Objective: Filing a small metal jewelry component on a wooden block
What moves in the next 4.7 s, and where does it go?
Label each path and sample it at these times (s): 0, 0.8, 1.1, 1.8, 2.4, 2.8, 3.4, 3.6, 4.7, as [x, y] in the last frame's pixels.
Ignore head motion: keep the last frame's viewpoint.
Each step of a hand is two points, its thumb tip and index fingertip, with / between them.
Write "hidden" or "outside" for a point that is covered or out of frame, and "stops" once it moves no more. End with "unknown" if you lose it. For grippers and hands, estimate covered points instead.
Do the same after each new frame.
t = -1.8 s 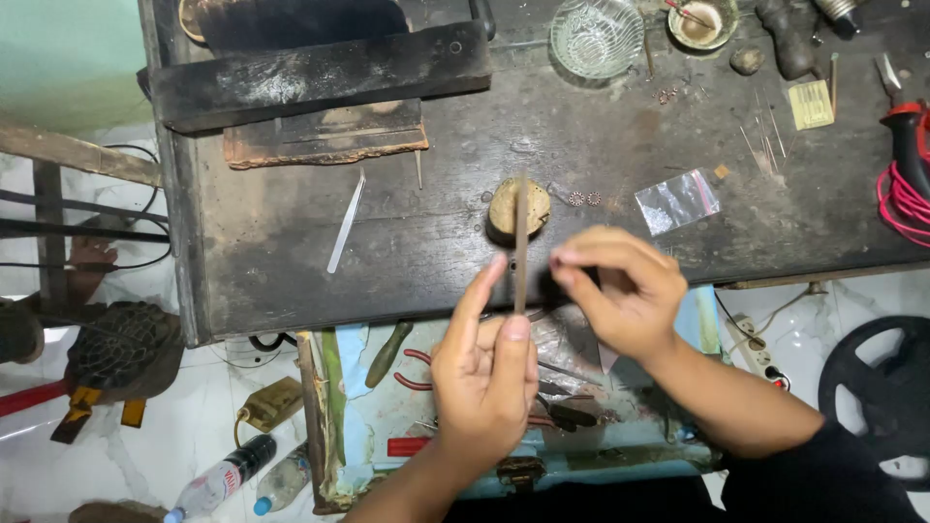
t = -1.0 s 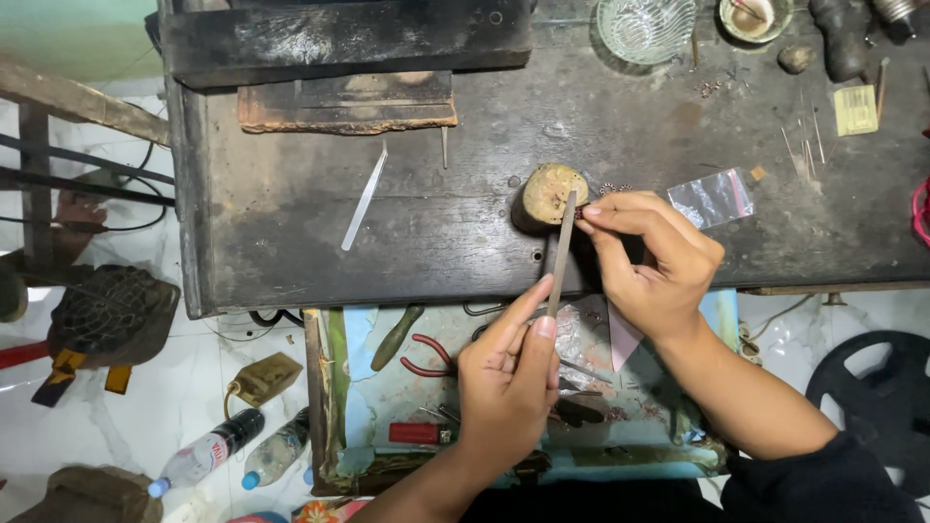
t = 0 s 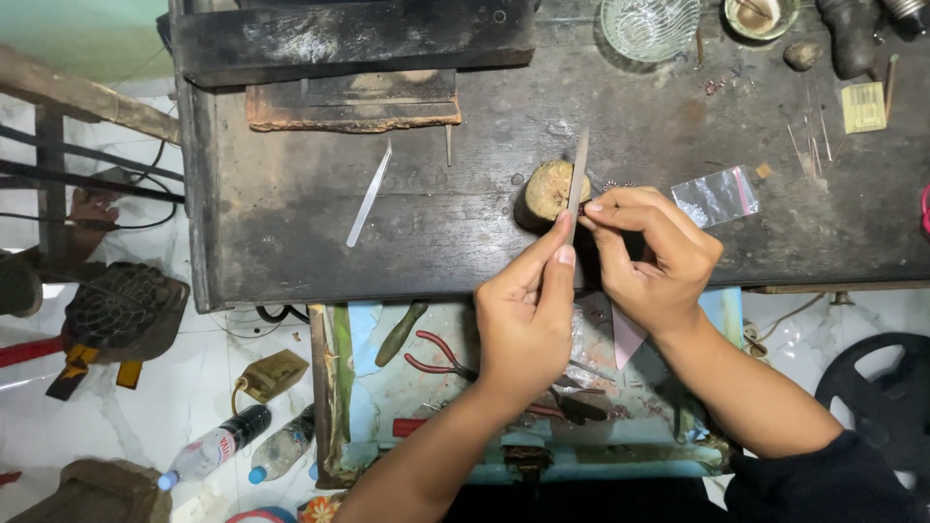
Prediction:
flat metal hand file: [574, 199] [570, 190] [574, 226] [563, 205] [558, 260] [559, 234] [558, 247] [570, 197] [554, 201]
left hand: [563, 257]/[564, 219] [565, 251]/[562, 210] [573, 291]/[568, 248] [549, 274]/[553, 231] [549, 322]/[550, 274] [550, 292]/[550, 249] [543, 293]/[550, 255] [554, 263]/[562, 228] [543, 267]/[547, 229]

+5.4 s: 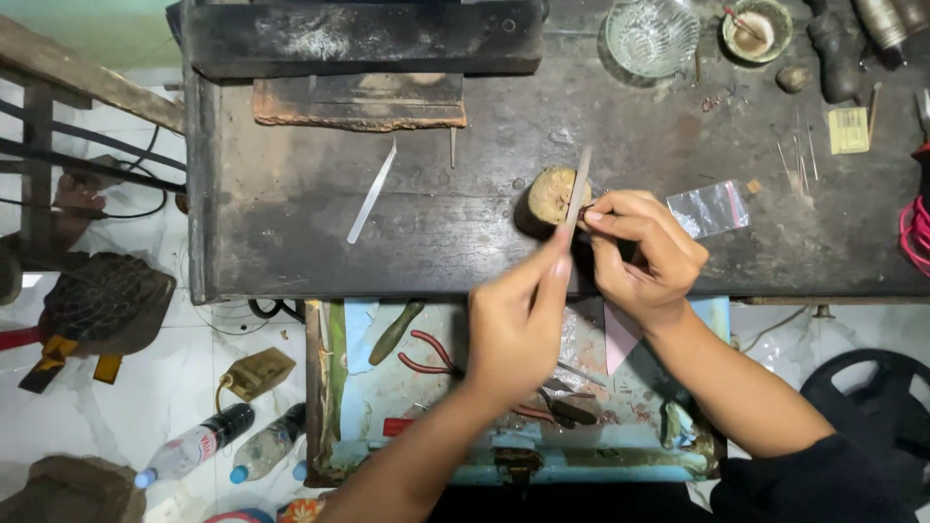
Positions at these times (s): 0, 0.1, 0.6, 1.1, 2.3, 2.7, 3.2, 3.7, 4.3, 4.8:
flat metal hand file: [573, 214] [577, 189] [579, 188] [555, 249] [569, 216] [565, 243] [564, 233] [569, 221] [576, 201] [571, 226]
left hand: [559, 265]/[567, 229] [565, 246]/[571, 212] [568, 246]/[571, 209] [541, 306]/[545, 266] [559, 269]/[565, 239] [553, 298]/[556, 259] [550, 278]/[560, 243] [557, 268]/[562, 236] [562, 251]/[568, 216] [557, 275]/[565, 240]

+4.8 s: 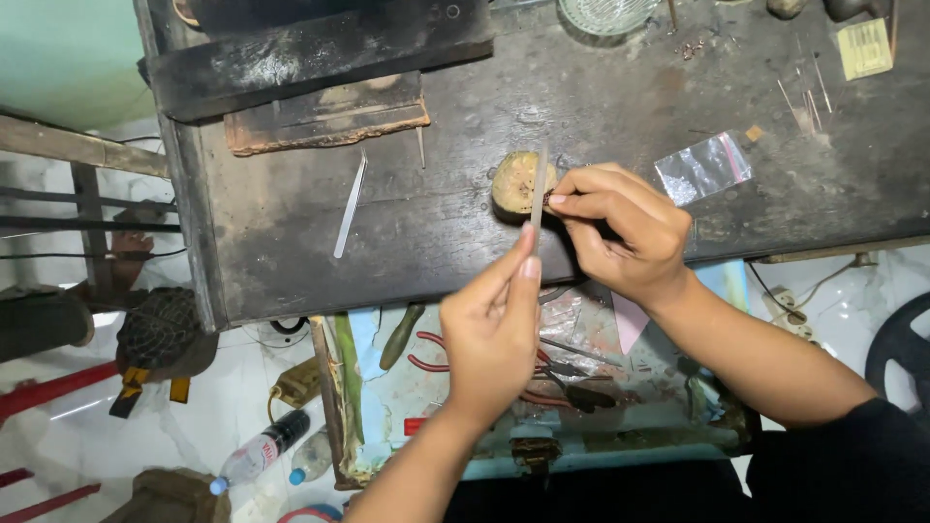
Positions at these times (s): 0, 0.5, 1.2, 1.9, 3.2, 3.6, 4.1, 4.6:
flat metal hand file: [536, 212] [539, 215] [534, 191] [505, 184] [534, 185] [539, 205] [538, 185] [540, 174]
left hand: [530, 265]/[532, 228] [536, 266]/[535, 229] [533, 246]/[528, 207] [502, 248]/[504, 211] [526, 240]/[531, 203] [537, 265]/[536, 226] [535, 243]/[534, 205] [538, 233]/[537, 196]
right hand: [557, 190]/[556, 208] [558, 190]/[556, 210] [557, 190]/[553, 210] [576, 194]/[565, 203] [560, 190]/[553, 208] stops

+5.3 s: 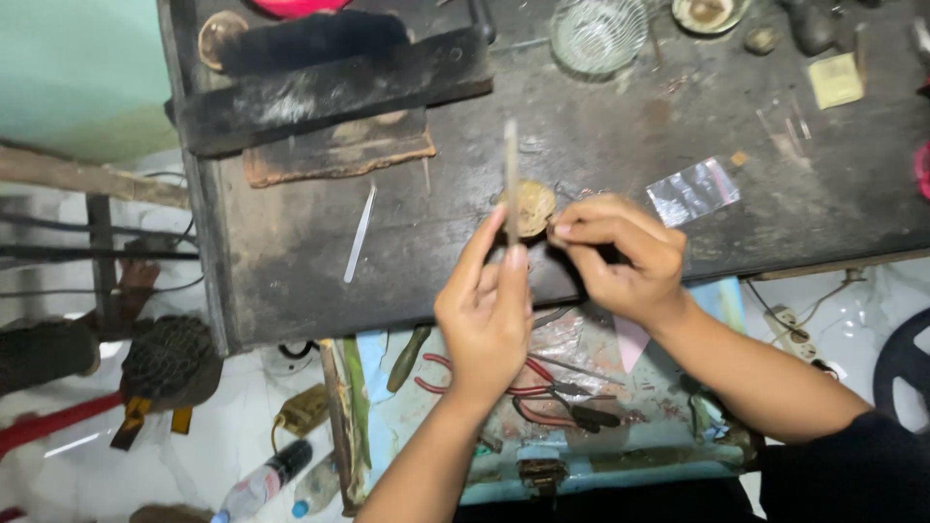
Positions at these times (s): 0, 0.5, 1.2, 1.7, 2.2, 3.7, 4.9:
flat metal hand file: [511, 192] [541, 222] [549, 220] [530, 223] [536, 259] [543, 215] [539, 199]
small metal jewelry component: [554, 230] [570, 306] [575, 306] [567, 264] [550, 222] stops
left hand: [513, 254]/[503, 210] [559, 311]/[554, 295] [561, 314]/[558, 300] [524, 306]/[507, 246] [523, 316]/[532, 274] [540, 266]/[541, 227] [545, 252]/[538, 215]
right hand: [559, 226]/[558, 237] [576, 313]/[587, 302] [579, 315]/[585, 298] [568, 269]/[579, 264] [559, 221]/[565, 229] stops

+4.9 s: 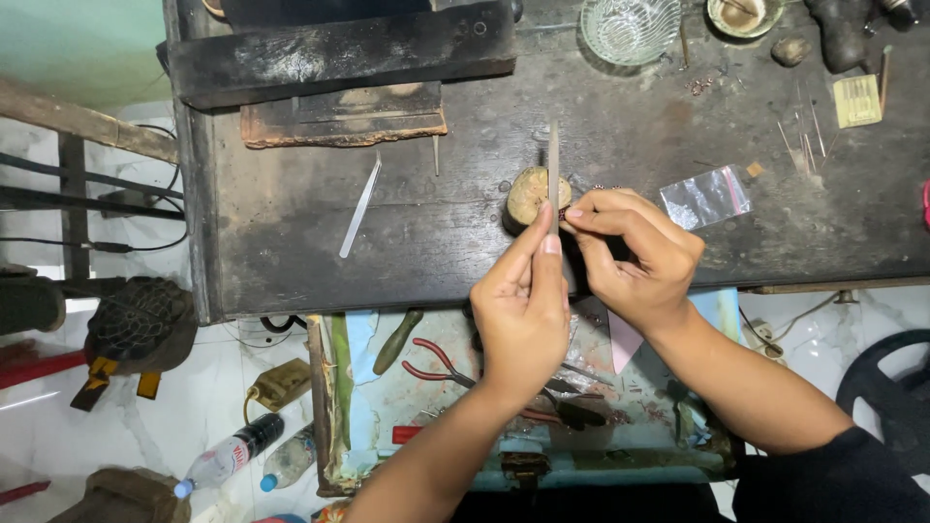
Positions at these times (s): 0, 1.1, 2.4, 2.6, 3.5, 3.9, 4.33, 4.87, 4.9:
flat metal hand file: [554, 189] [570, 246] [576, 239] [575, 234] [547, 248] [552, 254] [554, 233] [546, 208] [548, 219]
small metal jewelry component: [564, 214] [596, 318] [603, 322] [604, 320] [567, 214] stops
left hand: [554, 245]/[551, 205] [576, 331]/[580, 319] [589, 326]/[585, 311] [590, 323]/[585, 308] [541, 304]/[541, 260] [545, 312]/[547, 267] [550, 284]/[552, 246] [546, 271]/[546, 230] [548, 279]/[548, 237]
right hand: [576, 208]/[574, 222] [604, 324]/[610, 315] [615, 335]/[613, 312] [613, 335]/[614, 309] [578, 211]/[581, 219] [586, 207]/[580, 219] [570, 208]/[572, 218] stops

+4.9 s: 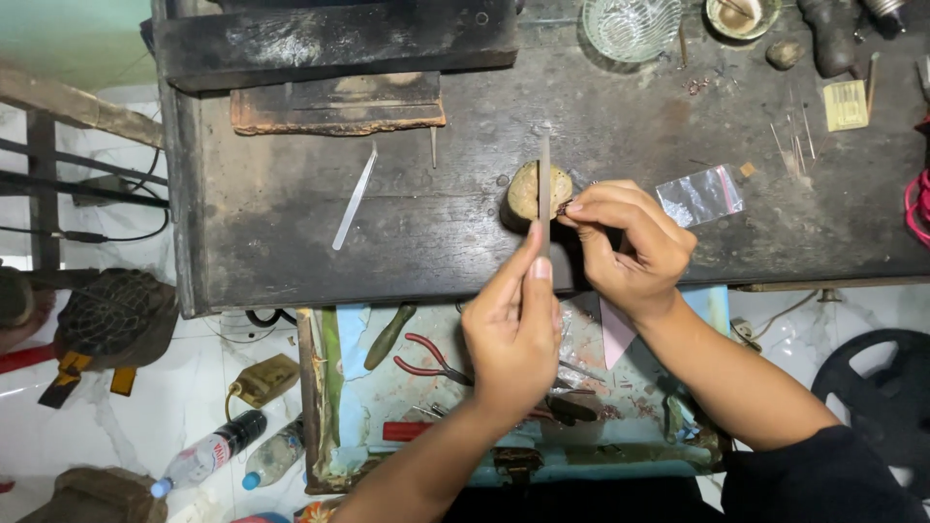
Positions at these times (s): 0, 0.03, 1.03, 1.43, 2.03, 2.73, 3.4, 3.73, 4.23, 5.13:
flat metal hand file: [545, 203] [546, 214] [542, 249] [548, 252] [550, 240] [555, 187] [549, 236] [551, 207] [546, 239] [549, 228]
left hand: [544, 267]/[544, 226] [545, 275]/[546, 233] [536, 311]/[536, 266] [541, 308]/[544, 264] [543, 297]/[545, 257] [545, 240]/[551, 205] [542, 286]/[544, 252] [543, 266]/[545, 232] [545, 250]/[547, 214] [542, 283]/[545, 249]

